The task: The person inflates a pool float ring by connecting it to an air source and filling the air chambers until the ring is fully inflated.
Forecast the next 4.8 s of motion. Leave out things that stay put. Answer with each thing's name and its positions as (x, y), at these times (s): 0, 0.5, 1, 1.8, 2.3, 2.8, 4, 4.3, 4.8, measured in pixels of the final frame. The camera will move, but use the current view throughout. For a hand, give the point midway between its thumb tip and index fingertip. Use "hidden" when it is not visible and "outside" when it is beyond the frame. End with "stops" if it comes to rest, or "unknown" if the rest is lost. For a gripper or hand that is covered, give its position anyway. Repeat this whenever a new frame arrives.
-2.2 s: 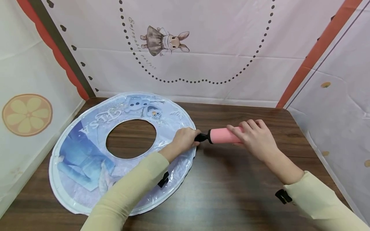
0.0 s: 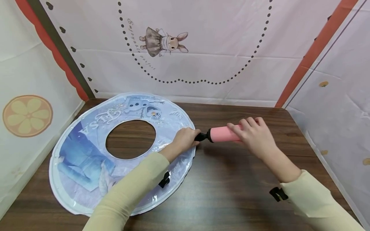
pink hand air pump: (223, 134) (240, 133) (225, 133) (259, 128) (222, 136) (257, 131) (232, 134) (222, 134) (254, 129)
right hand: (232, 132) (253, 130) (235, 129) (272, 124) (231, 133) (272, 128) (245, 128) (230, 131) (264, 124)

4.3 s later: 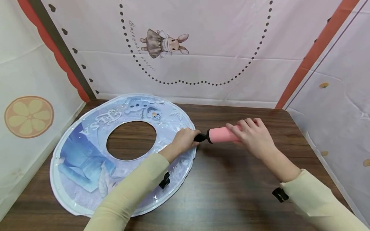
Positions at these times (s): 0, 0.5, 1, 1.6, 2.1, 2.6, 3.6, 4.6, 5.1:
pink hand air pump: (222, 135) (254, 129) (222, 137) (254, 131) (222, 135) (253, 130) (255, 128) (250, 130) (224, 136)
right hand: (231, 132) (264, 124) (231, 136) (263, 128) (232, 133) (262, 127) (263, 125) unknown

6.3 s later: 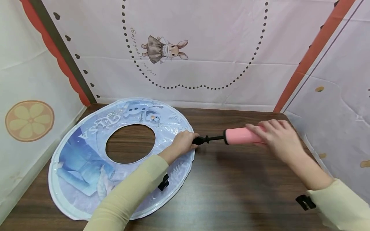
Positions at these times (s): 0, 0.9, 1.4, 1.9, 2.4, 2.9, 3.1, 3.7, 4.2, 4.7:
pink hand air pump: (238, 136) (219, 138) (246, 134) (225, 136) (231, 138) (246, 134) (226, 136) (234, 139) (244, 134) (222, 139)
right hand: (251, 133) (227, 136) (257, 133) (235, 134) (242, 137) (259, 129) (237, 134) (247, 137) (258, 131) (232, 137)

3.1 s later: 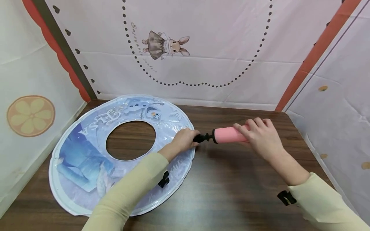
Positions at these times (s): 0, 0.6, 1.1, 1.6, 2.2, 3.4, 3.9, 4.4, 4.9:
pink hand air pump: (227, 135) (235, 137) (245, 133) (223, 137) (258, 132) (252, 130) (225, 134) (230, 137) (246, 133)
right hand: (238, 132) (248, 136) (260, 130) (233, 136) (269, 129) (262, 129) (236, 131) (241, 135) (257, 130)

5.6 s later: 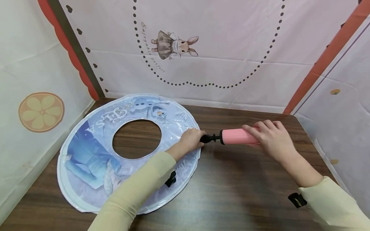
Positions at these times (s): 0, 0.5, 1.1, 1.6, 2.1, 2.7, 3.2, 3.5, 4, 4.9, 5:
pink hand air pump: (235, 137) (256, 134) (232, 139) (266, 133) (228, 137) (263, 134) (231, 139) (228, 140) (262, 137) (236, 138) (243, 138)
right hand: (246, 135) (266, 133) (242, 138) (276, 132) (237, 135) (274, 134) (242, 138) (239, 140) (274, 136) (250, 137) (258, 137)

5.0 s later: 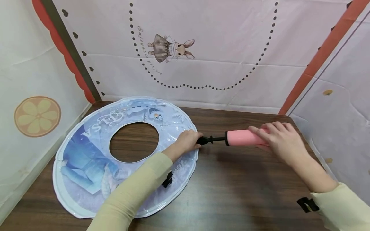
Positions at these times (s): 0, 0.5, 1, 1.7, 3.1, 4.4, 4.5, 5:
pink hand air pump: (240, 138) (233, 136) (227, 139) (245, 137) (230, 136) (227, 137) (223, 137) (236, 138)
right hand: (254, 136) (247, 133) (238, 138) (258, 134) (243, 133) (240, 135) (236, 136) (251, 137)

